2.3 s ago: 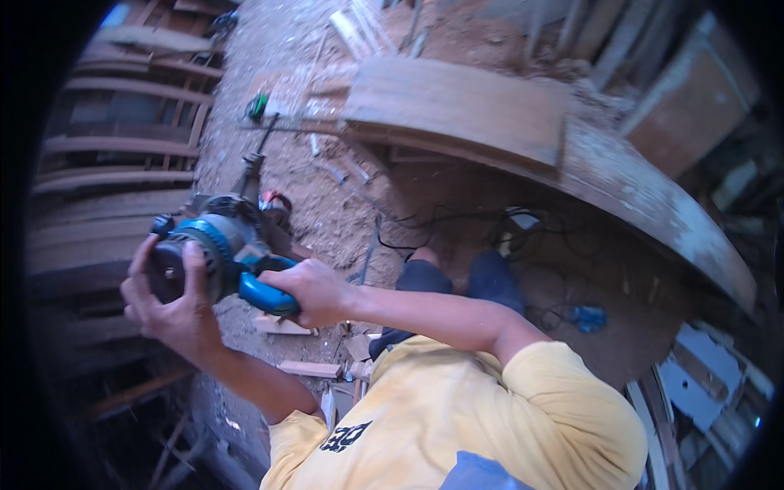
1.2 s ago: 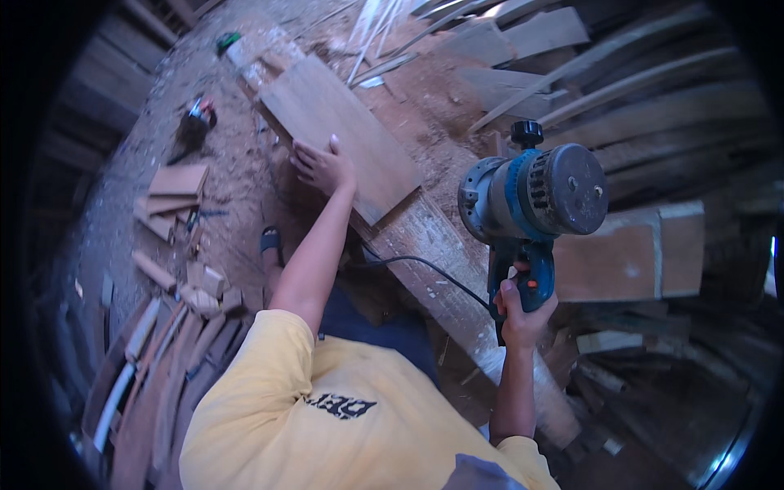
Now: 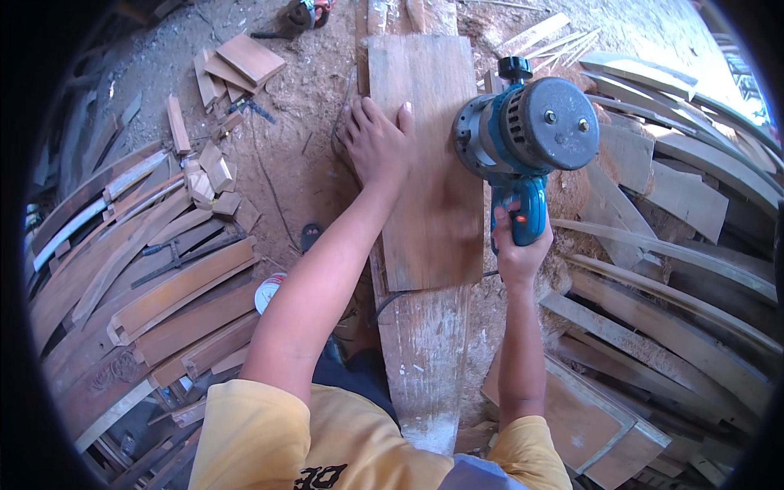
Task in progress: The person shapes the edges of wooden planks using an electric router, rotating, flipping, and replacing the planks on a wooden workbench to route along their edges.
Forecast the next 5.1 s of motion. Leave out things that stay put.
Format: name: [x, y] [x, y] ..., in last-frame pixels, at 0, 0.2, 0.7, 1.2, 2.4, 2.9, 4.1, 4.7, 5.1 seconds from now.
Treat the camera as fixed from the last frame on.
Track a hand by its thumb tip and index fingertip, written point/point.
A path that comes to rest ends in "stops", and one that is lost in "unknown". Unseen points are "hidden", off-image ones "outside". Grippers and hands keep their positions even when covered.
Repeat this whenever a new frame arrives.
teal and grey electric router: [521, 141] [510, 125] [500, 108] [495, 99] [488, 58] [488, 47] [486, 25] [574, 196] [557, 323]
wide wooden plank with grooved edges: [426, 159] [420, 147] [405, 130] [401, 126] [401, 125] [408, 129] [421, 138] [459, 172] [470, 209]
left hand: [403, 108]/[362, 98] [402, 107]/[361, 97] [403, 107]/[359, 96] [403, 108]/[359, 96] [406, 108]/[362, 95] [407, 107]/[364, 94] [409, 105]/[363, 92] [417, 104]/[376, 102] [421, 104]/[379, 99]
right hand: [500, 210]/[510, 207] [494, 198]/[502, 194] [477, 181]/[487, 175] [479, 170]/[486, 166] [474, 127]/[481, 122] [475, 112]/[481, 107] [475, 69]/[481, 65] [539, 270]/[552, 252] [515, 388]/[531, 371]

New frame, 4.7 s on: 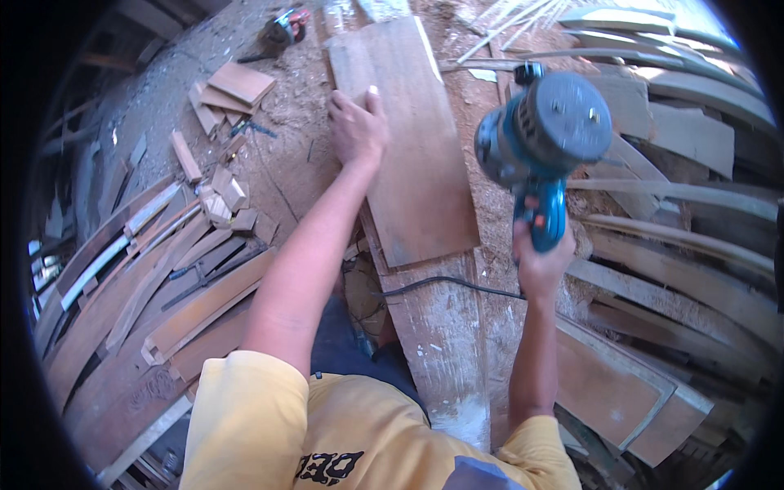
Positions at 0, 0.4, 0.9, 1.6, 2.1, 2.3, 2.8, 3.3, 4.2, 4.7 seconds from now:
teal and grey electric router: [537, 137] [551, 275] [563, 353] [540, 287] [498, 177] [486, 161] [469, 150] [450, 124] [420, 64] [448, 76]
wide wooden plank with grooved edges: [404, 137] [412, 145] [413, 167] [411, 154] [411, 146] [408, 149] [407, 154] [402, 152] [404, 157] [415, 159]
left hand: [371, 91]/[338, 98] [375, 90]/[339, 95] [464, 133]/[380, 98] [399, 116]/[332, 100] [384, 109]/[338, 102] [371, 109]/[338, 105] [367, 113]/[341, 108] [366, 115]/[338, 109] [370, 114]/[339, 110] [371, 108]/[345, 105]
right hand: [517, 220]/[529, 200] [518, 352]/[533, 332] [519, 407]/[536, 393] [506, 355]/[520, 340] [487, 251]/[494, 247] [479, 237]/[484, 235] [462, 228]/[469, 223] [453, 200]/[458, 192] [422, 83]/[428, 77] [452, 74]/[455, 61]

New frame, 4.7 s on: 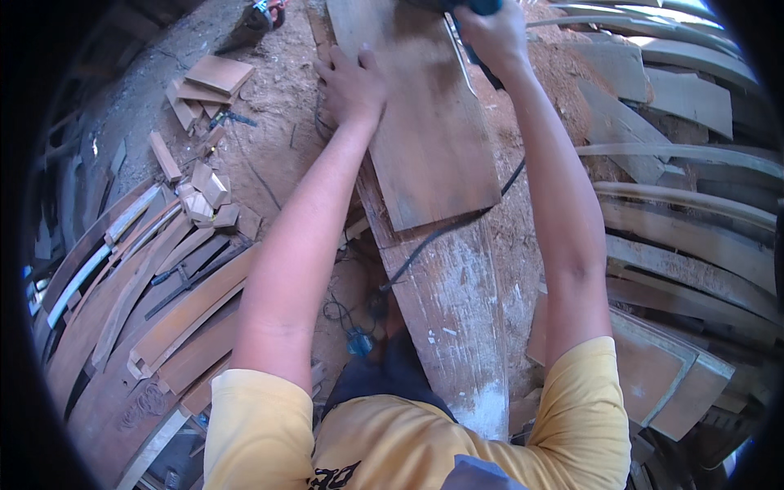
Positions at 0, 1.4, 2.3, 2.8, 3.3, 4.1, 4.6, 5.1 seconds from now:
teal and grey electric router: [463, 6] [527, 172] [482, 65] [492, 77] [536, 236] [534, 208] [493, 92] outside
wide wooden plank with grooved edges: [420, 108] [424, 116] [425, 120] [427, 120] [426, 131] [429, 133] [415, 113] [414, 99]
right hand: [468, 4]/outside [508, 256]/[517, 250] [480, 125]/[489, 117] [497, 103]/[501, 91] [516, 315]/[524, 311] [506, 289]/[516, 287] [487, 185]/[495, 176] [436, 6]/outside

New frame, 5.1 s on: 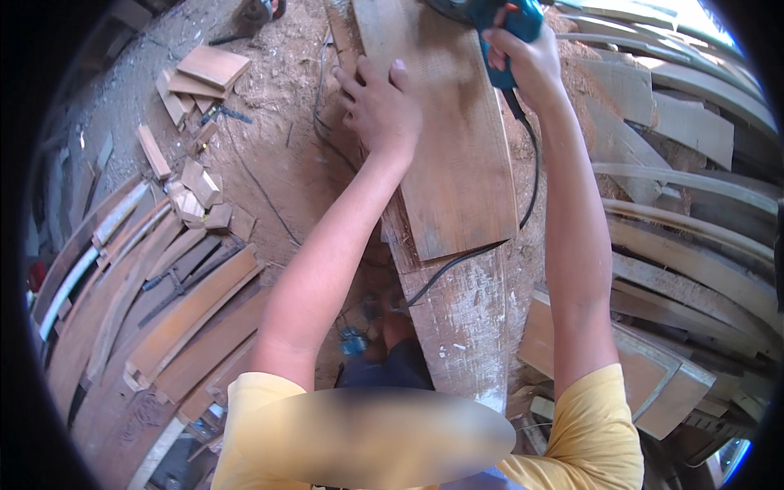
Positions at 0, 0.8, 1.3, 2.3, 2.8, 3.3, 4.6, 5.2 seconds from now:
teal and grey electric router: [500, 17] [641, 98] [597, 407] [537, 416] [523, 412] [502, 419] [638, 383] [558, 271]
wide wooden plank with grooved edges: [446, 129] [453, 99] [483, 97] [473, 73] [368, 66] [342, 77] [475, 156] [476, 206]
left hand: [398, 67]/[360, 60] [425, 39]/[379, 36] [541, 95]/[483, 23] [573, 213]/[556, 196] [446, 243]/[420, 117] [421, 263]/[313, 105] [366, 345]/[366, 333] [420, 170]/[384, 133]
right hand: [487, 35]/[492, 26] [619, 176]/[629, 144] [552, 453]/[567, 439] [491, 450]/[507, 440] [468, 446]/[486, 434] [446, 452]/[465, 443] [590, 419]/[610, 400] [531, 340]/[540, 330]

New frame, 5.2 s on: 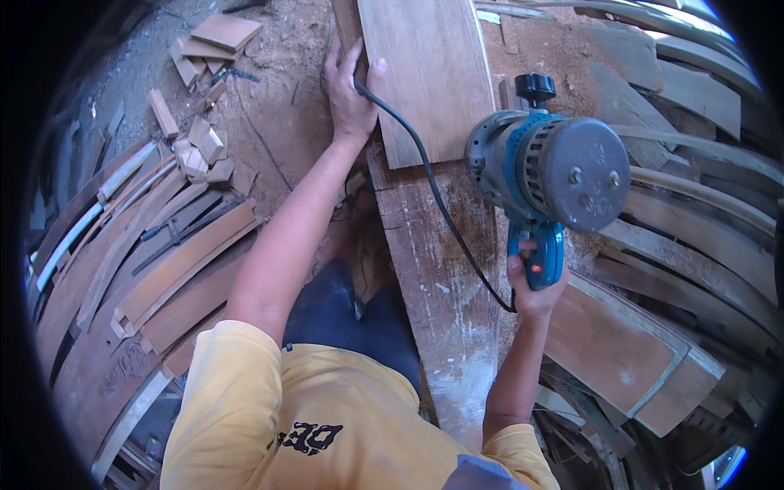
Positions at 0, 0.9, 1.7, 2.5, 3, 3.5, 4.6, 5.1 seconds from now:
teal and grey electric router: [539, 174] [526, 110] outside outside outside [605, 47] [479, 421] [478, 438]
wide wooden plank with grooved edges: [425, 67] [405, 40] [378, 0] [419, 15] outside outside [314, 47] outside
left hand: [386, 64]/[358, 40] [379, 65]/[358, 48] [374, 55]/[355, 39] [469, 171]/[477, 160] [458, 106]/[469, 98] [401, 197]/[404, 173] [298, 116]/[291, 136] [177, 349]/[271, 387]
right hand: [512, 256]/[523, 245] [495, 196]/[506, 200] outside outside outside [591, 117]/[601, 99] [435, 446]/[452, 437] [431, 453]/[452, 446]

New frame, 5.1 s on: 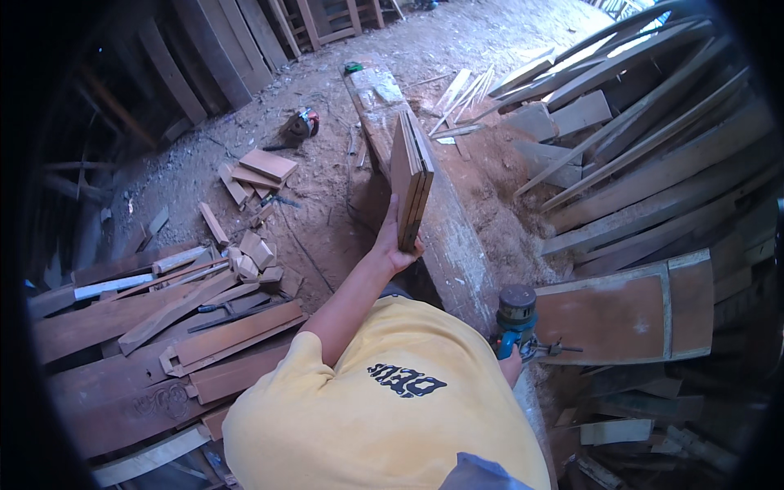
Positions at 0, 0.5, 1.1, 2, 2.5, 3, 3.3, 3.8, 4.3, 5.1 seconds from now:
teal and grey electric router: [516, 321] [513, 319] [511, 317] [509, 312] [512, 317] [512, 308] [515, 299] [508, 281] [509, 233] [489, 205]
wide wooden plank with grooved edges: [410, 174] [399, 166] [403, 171] [400, 170] [371, 153] [434, 137] [428, 158] [422, 149] [424, 143] [434, 179]
left hand: [389, 193]/[416, 213] [380, 181]/[404, 196] [386, 190]/[409, 204] [383, 194]/[408, 208] [347, 199]/[363, 180] [426, 85]/[412, 92] [393, 105]/[389, 118] [446, 210]/[454, 175] [431, 162]/[410, 140] [423, 164]/[398, 156]

